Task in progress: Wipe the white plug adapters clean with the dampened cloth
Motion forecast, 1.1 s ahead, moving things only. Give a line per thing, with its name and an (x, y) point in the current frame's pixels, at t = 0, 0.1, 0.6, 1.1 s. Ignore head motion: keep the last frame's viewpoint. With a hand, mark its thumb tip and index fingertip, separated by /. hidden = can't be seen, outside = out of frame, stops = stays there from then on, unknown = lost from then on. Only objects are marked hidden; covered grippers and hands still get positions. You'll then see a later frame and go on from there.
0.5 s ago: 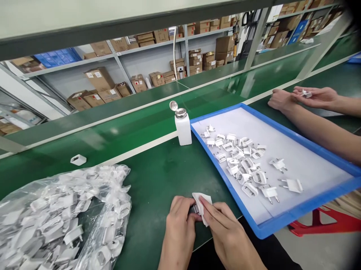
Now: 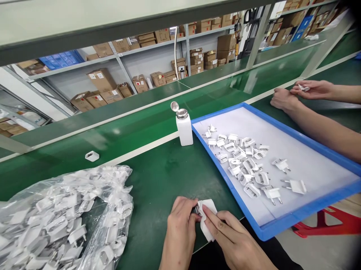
right hand: (224, 232)/(203, 216) (221, 225)/(200, 207) (222, 229)/(202, 217) (220, 229)/(201, 216)

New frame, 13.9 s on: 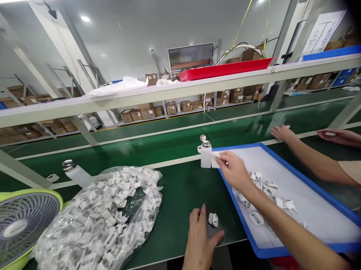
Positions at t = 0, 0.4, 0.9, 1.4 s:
white cloth: (215, 159) (233, 202) (209, 213) (207, 209)
white plug adapter: (213, 220) (210, 220) (205, 219) (205, 220)
left hand: (216, 232)/(207, 205) (206, 227)/(211, 216) (200, 223)/(211, 212) (198, 224)/(209, 213)
right hand: (215, 158)/(219, 166) (234, 201)/(239, 217) (218, 228)/(204, 220) (214, 219)/(204, 220)

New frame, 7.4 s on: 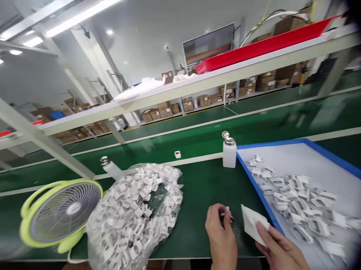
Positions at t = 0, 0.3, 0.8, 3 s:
white cloth: hidden (255, 225) (235, 226) (258, 247)
white plug adapter: (226, 214) (231, 224) (227, 226) (243, 228)
left hand: (221, 211)/(225, 212) (226, 232)/(224, 208) (221, 231)/(234, 223) (244, 237)/(241, 226)

